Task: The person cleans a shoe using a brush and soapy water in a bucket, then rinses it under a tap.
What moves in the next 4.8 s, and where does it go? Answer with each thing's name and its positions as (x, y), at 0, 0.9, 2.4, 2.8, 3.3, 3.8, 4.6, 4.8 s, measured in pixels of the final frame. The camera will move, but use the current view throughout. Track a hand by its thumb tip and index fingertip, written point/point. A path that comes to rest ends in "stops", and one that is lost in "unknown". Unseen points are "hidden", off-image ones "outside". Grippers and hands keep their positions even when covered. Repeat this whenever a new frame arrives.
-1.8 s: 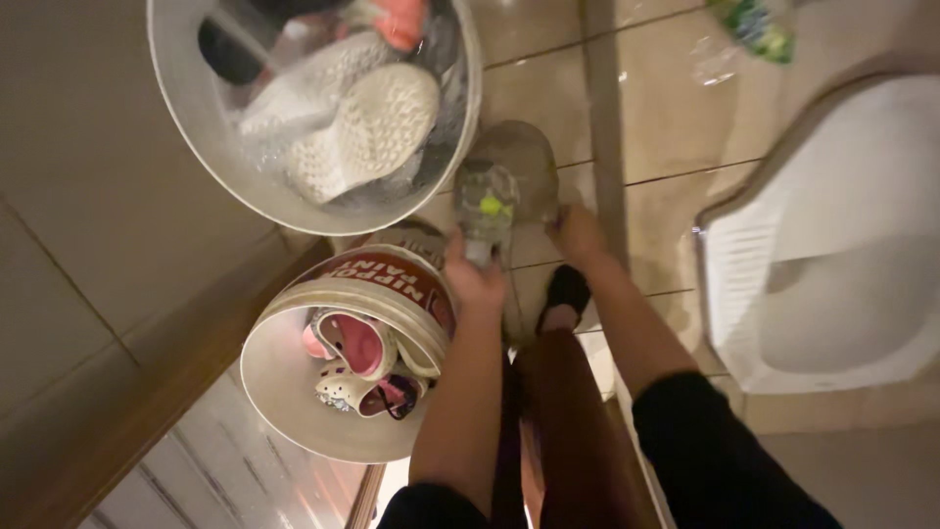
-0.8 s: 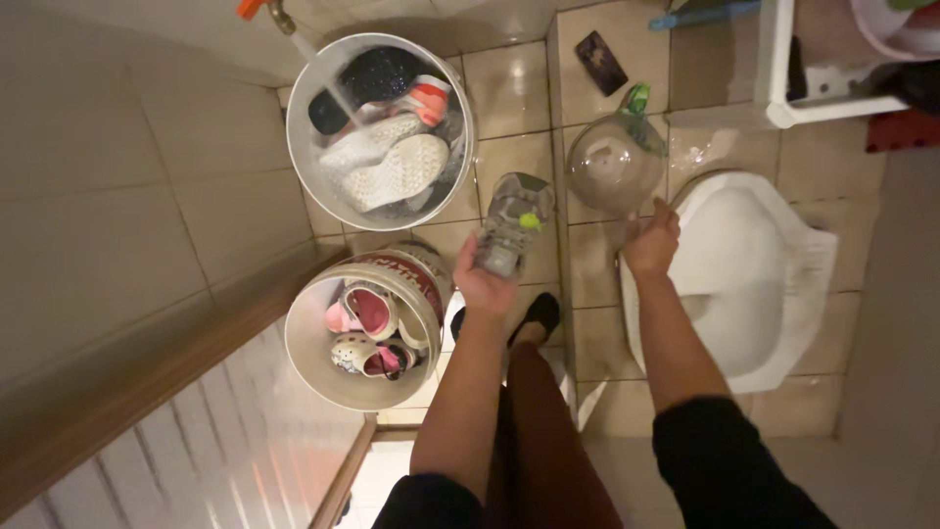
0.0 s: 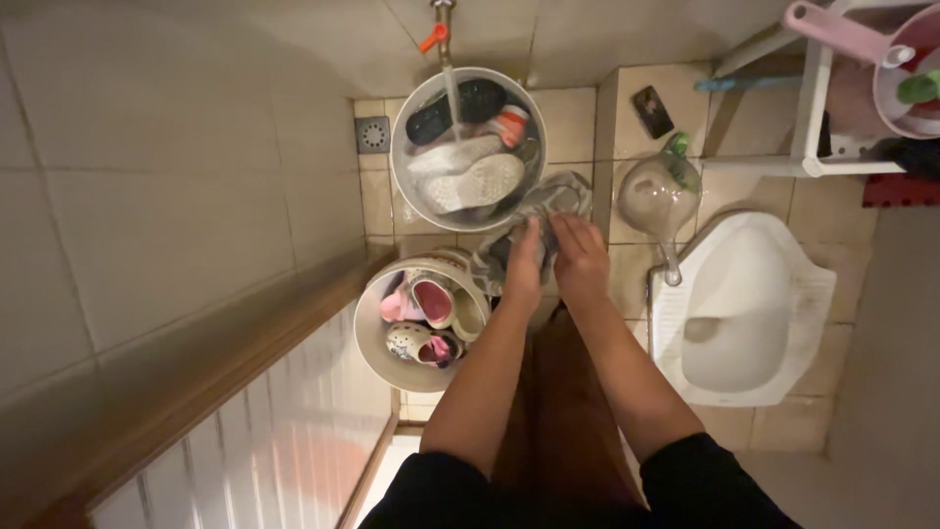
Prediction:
grey-white sneaker: (538, 229) (550, 190) (424, 242) (386, 216) (351, 210) (336, 211) (326, 241) (339, 251)
dark scrub brush: (651, 110) (651, 110) (472, 139) (439, 161) (366, 210) (297, 184) (304, 165) (294, 194)
lime-green soap lump: hidden (612, 220) (572, 196) (572, 196) (572, 196) hidden hidden hidden
left hand: (528, 223)/(542, 216) (507, 198)/(528, 183) (399, 269)/(407, 251) (372, 244)/(378, 227) (314, 235)/(333, 199) (285, 199)/(306, 173) (276, 248)/(304, 219) (287, 241)/(319, 229)
right hand: (568, 244)/(555, 218) (622, 216)/(618, 212) (455, 159)/(454, 130) (468, 134)/(480, 113) (359, 225)/(348, 178) (265, 242)/(241, 186) (262, 262)/(272, 204) (225, 297)/(241, 224)

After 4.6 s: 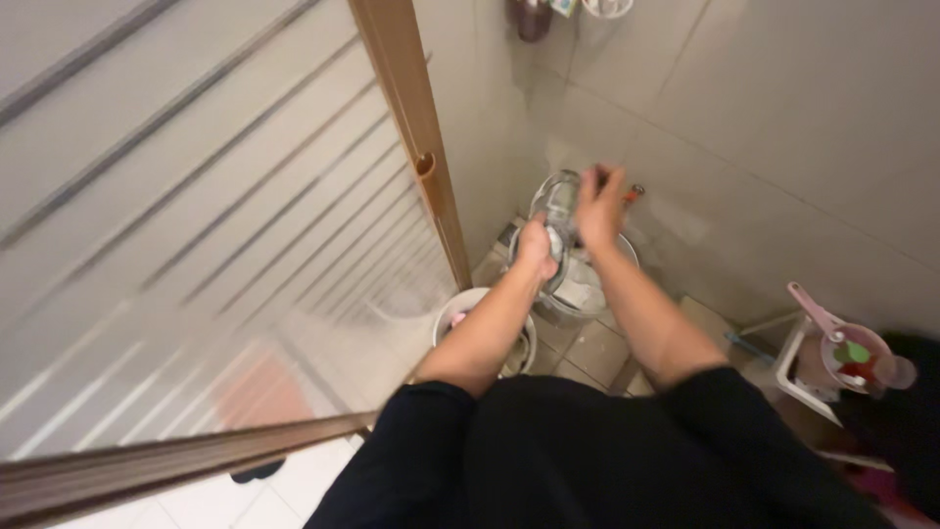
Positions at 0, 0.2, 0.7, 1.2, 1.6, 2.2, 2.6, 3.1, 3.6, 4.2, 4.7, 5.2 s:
grey-white sneaker: (558, 223) (561, 229) (548, 206) (548, 215) (551, 219) (520, 222) (528, 229) (512, 228) (512, 230) (531, 210) (537, 240) (519, 244)
dark scrub brush: (596, 185) (596, 182) (585, 189) (588, 188) (598, 166) (627, 192) (602, 183) (566, 206) (593, 213) (539, 213) (567, 174) (535, 203)
left hand: (541, 208)/(563, 208) (549, 208)/(570, 211) (534, 194)/(551, 192) (533, 203)/(554, 200) (537, 209)/(557, 209) (532, 206)/(536, 214) (550, 212)/(548, 216) (553, 216)/(550, 212) (539, 235)/(530, 231) (525, 182)/(531, 187) (531, 204)/(540, 204) (526, 193)/(537, 200)
right hand: (582, 180)/(592, 176) (584, 166)/(600, 161) (573, 183)/(589, 177) (573, 170)/(590, 164) (577, 152)/(595, 147) (631, 159)/(630, 163) (578, 184)/(599, 159) (554, 207)/(564, 185) (586, 182)/(588, 180) (529, 213)/(558, 182) (545, 173)/(569, 151) (533, 198)/(556, 175)

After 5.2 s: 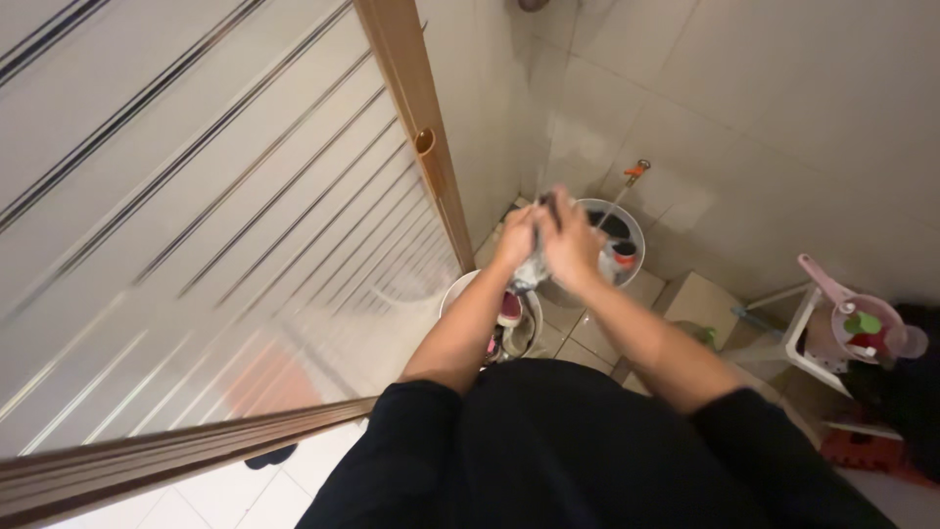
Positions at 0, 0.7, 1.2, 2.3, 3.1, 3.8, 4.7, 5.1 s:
grey-white sneaker: (535, 253) (547, 256) (561, 266) (548, 247) (570, 213) (573, 246) (551, 240) (563, 245)
dark scrub brush: (551, 212) (562, 225) (601, 198) (605, 234) (605, 202) (612, 170) (577, 203) (606, 165)
left hand: (542, 202)/(552, 209) (555, 219)/(567, 224) (561, 231)/(566, 248) (566, 216)/(551, 218) (569, 219)/(535, 201) (569, 221)/(565, 210) (543, 199)/(563, 206) (552, 227)/(557, 213)
right hand: (550, 206)/(573, 184) (557, 220)/(572, 193) (589, 196)/(603, 185) (578, 250)/(588, 222) (600, 195)/(634, 177) (592, 175)/(619, 154) (565, 195)/(578, 161) (590, 156)/(608, 139)

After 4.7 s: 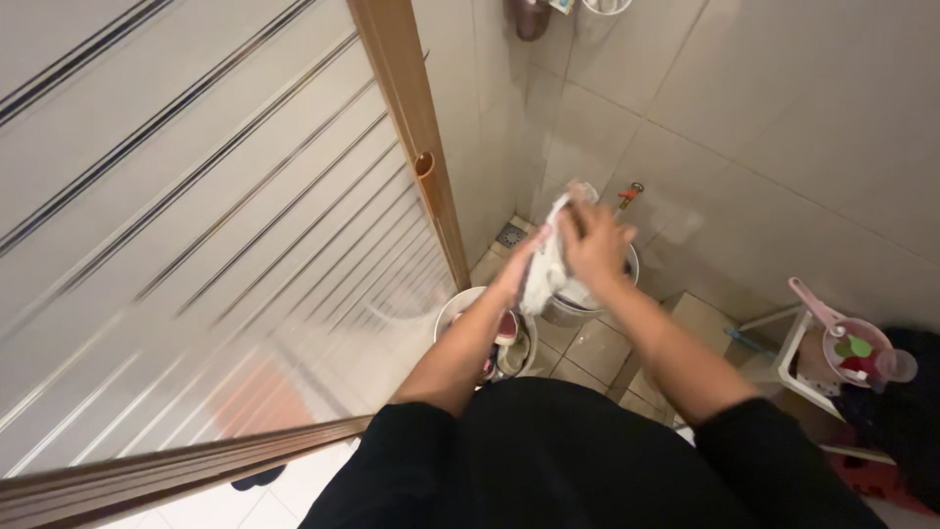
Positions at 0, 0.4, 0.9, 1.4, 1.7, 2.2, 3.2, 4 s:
grey-white sneaker: (549, 257) (562, 262) (551, 255) (556, 273) (556, 264) (555, 286) (562, 291) (557, 303)
dark scrub brush: (574, 222) (603, 185) (574, 211) (589, 217) (606, 216) (593, 211) (604, 203) (592, 231)
left hand: (541, 217)/(561, 224) (551, 245)/(555, 231) (547, 230)/(558, 224) (546, 243)/(565, 236) (543, 251)/(563, 243) (575, 263)/(559, 216) (575, 281)/(561, 247) (568, 286)/(578, 252)
right hand: (562, 214)/(576, 181) (587, 177)/(605, 160) (555, 216)/(568, 185) (567, 215)/(579, 188) (616, 182)/(607, 177) (572, 196)/(587, 187) (576, 203)/(590, 195) (574, 218)/(591, 202)

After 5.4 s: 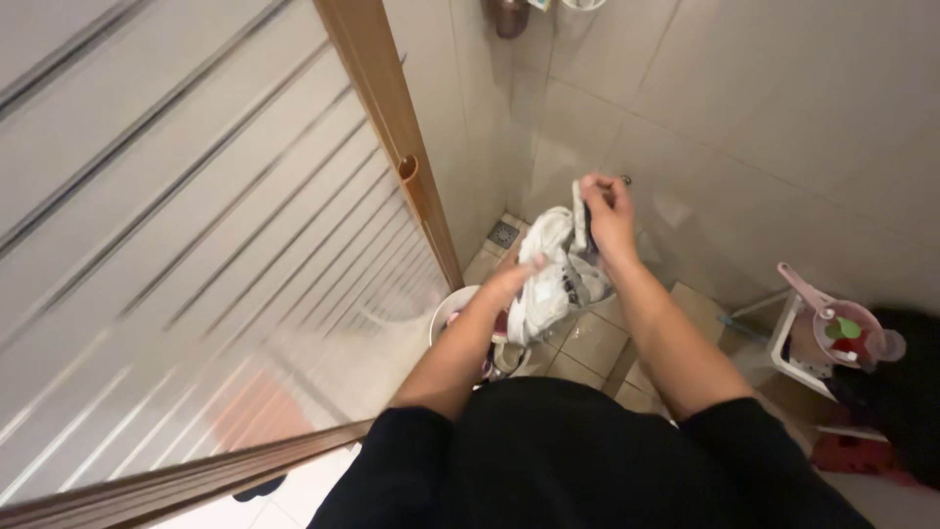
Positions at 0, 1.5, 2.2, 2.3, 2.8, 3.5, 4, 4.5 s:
grey-white sneaker: (546, 276) (553, 270) (546, 233) (552, 229) (564, 253) (558, 261) (559, 252) (559, 327)
dark scrub brush: (586, 215) (603, 198) (587, 247) (585, 246) (582, 222) (571, 220) (570, 223) (588, 303)
left hand: (548, 266)/(545, 249) (550, 240)/(553, 236) (490, 206)/(525, 195) (520, 214)/(560, 229) (543, 234)/(565, 231) (531, 240)/(567, 242) (534, 236)/(553, 234) (544, 326)/(545, 323)
right hand: (585, 185)/(586, 184) (598, 180)/(609, 183) (575, 224)/(575, 216) (570, 242)/(573, 226) (569, 219)/(582, 200) (558, 213)/(571, 185) (566, 223)/(588, 195) (578, 297)/(589, 286)

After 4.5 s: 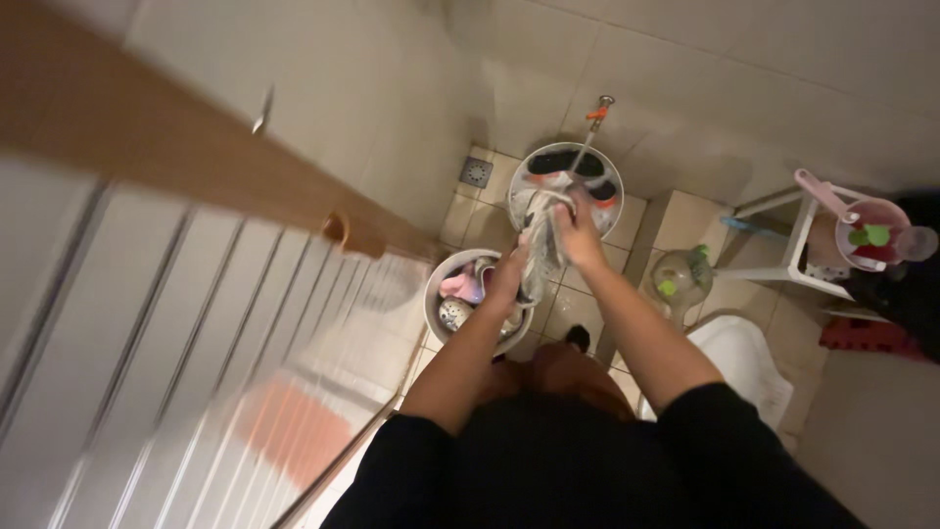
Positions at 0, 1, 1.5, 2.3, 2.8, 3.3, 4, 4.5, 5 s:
grey-white sneaker: (540, 240) (560, 253) (549, 189) (510, 165) (532, 175) (511, 178) (511, 199) (498, 169) (505, 187)
dark scrub brush: (568, 207) (571, 191) (572, 184) (513, 211) (543, 105) (514, 160) (527, 127) (484, 204) (523, 117)
left hand: (523, 245)/(525, 236) (569, 260)/(555, 240) (533, 194)/(546, 190) (485, 176)/(520, 170) (525, 189)/(515, 153) (497, 193)/(492, 151) (503, 230)/(492, 173) (496, 222)/(483, 180) (500, 236)/(484, 189)
right hand: (556, 204)/(566, 186) (555, 247)/(564, 246) (568, 192)/(571, 173) (511, 215)/(513, 188) (531, 107)/(537, 87) (500, 168)/(502, 141) (509, 131)/(509, 110) (476, 220)/(476, 183) (504, 140)/(510, 118)

